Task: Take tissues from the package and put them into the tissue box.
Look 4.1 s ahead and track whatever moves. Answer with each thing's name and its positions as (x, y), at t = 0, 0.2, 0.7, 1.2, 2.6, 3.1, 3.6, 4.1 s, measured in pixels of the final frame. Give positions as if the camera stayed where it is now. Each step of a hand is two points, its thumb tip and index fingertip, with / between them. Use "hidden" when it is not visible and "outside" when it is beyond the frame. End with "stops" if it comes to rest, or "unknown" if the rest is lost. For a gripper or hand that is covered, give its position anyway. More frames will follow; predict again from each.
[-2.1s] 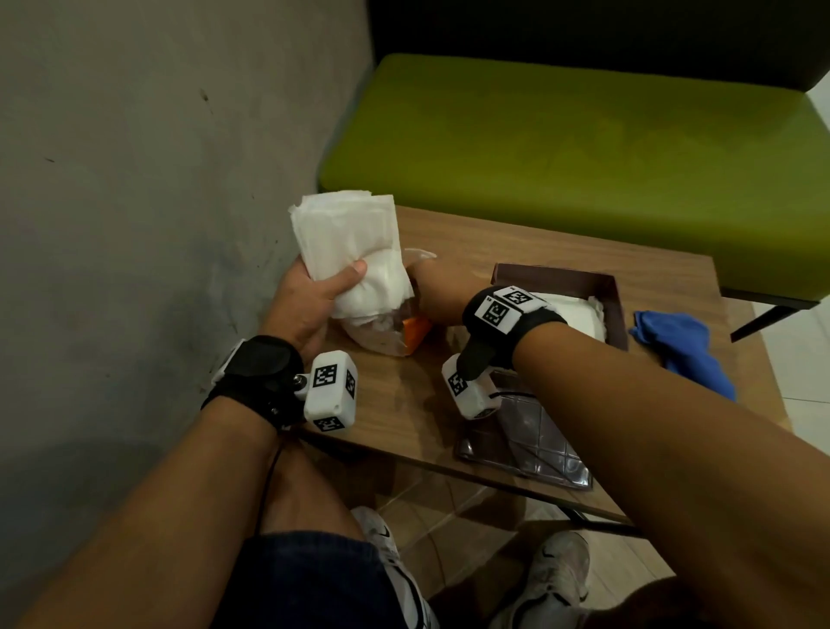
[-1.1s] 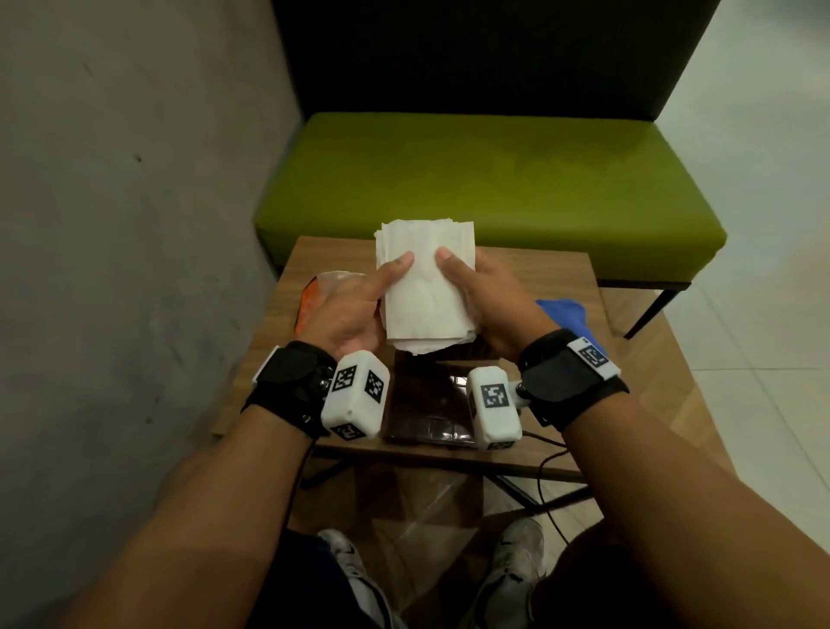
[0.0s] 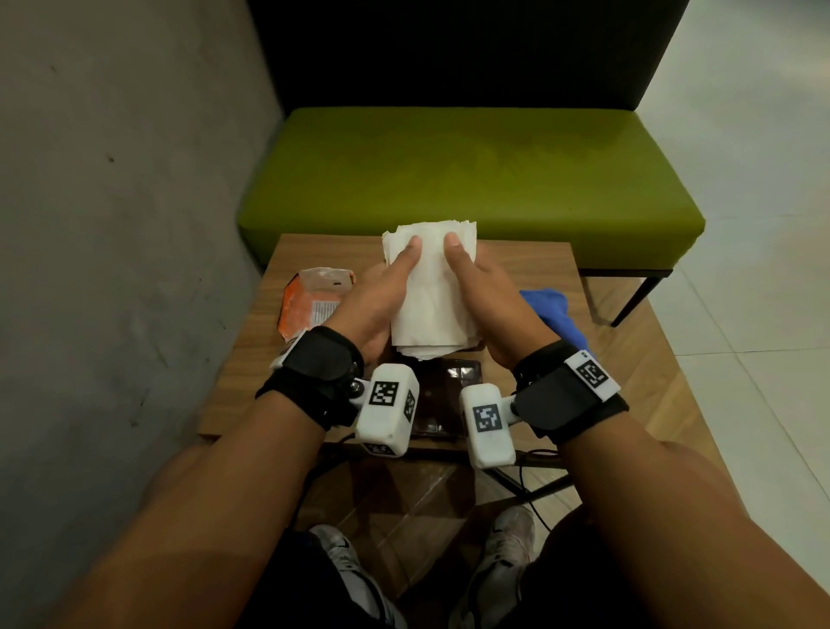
stack of white tissues: (432, 288) (428, 294) (435, 320) (434, 294) (434, 289) (436, 295) (441, 304) (444, 281)
left hand: (416, 242)/(437, 259) (417, 250)/(435, 264) (441, 280)/(450, 286) (413, 255)/(415, 273) (408, 248)/(432, 269) (409, 246)/(431, 272) (424, 262)/(429, 262) (417, 288)/(418, 293)
right hand: (448, 231)/(440, 245) (457, 240)/(440, 246) (476, 220)/(485, 208) (463, 256)/(452, 264) (462, 256)/(452, 268) (455, 272)/(449, 264) (452, 258)/(448, 261) (456, 283)/(466, 264)

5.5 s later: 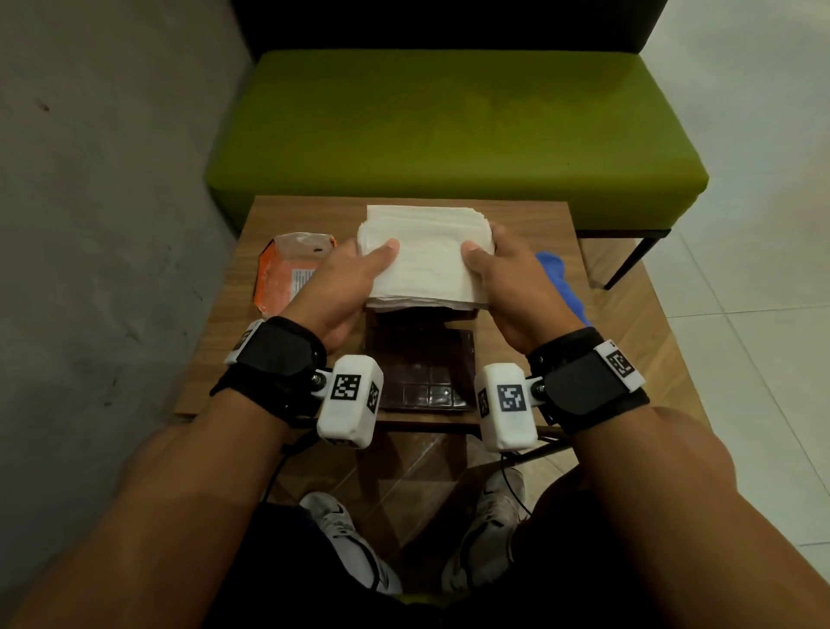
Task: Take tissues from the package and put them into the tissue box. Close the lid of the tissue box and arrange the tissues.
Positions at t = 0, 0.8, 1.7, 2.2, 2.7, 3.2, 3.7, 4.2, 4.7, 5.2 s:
flat dark brown tissue box lid: (421, 371) (421, 371) (421, 371) (421, 371) (421, 371) (421, 371) (416, 374) (412, 369) (425, 287) (428, 253)
left hand: (392, 246)/(402, 243) (395, 237)/(370, 243) (402, 274)/(400, 253) (399, 275)/(390, 250) (399, 286)/(393, 259) (366, 242)/(375, 227) (374, 335)/(365, 326) (378, 352)/(362, 348) (372, 278)/(369, 269) (384, 252)/(377, 245)
right hand: (469, 246)/(466, 227) (468, 230)/(471, 215) (463, 247)/(463, 215) (453, 272)/(461, 257) (451, 268)/(479, 249) (489, 226)/(487, 219) (466, 359)/(480, 370) (460, 357)/(470, 364) (484, 273)/(501, 274) (478, 246)/(488, 249)

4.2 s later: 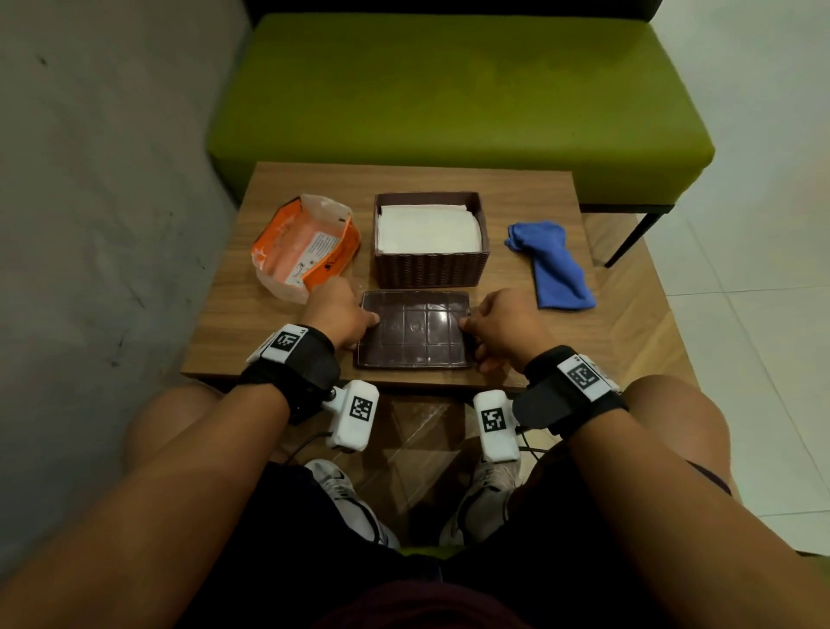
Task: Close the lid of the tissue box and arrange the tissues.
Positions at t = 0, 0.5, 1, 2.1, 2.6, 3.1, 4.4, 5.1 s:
stack of white tissues: (428, 230) hidden hidden (433, 204) (435, 236) (434, 235) (426, 223) (431, 222)
flat dark brown tissue box lid: (414, 329) (428, 245) (430, 218) hidden hidden hidden hidden hidden
left hand: (380, 316)/(365, 312) (375, 239)/(372, 230) (387, 217)/(380, 209) (415, 277)/(373, 225) (426, 294)/(381, 194) (424, 289)/(388, 201) (425, 286)/(397, 205) (422, 286)/(382, 206)
right hand: (461, 321)/(470, 328) (486, 235)/(503, 235) (481, 211)/(491, 213) (471, 269)/(490, 236) (470, 290)/(485, 244) (477, 203)/(480, 191) (439, 207)/(438, 204) (518, 172)/(498, 175)

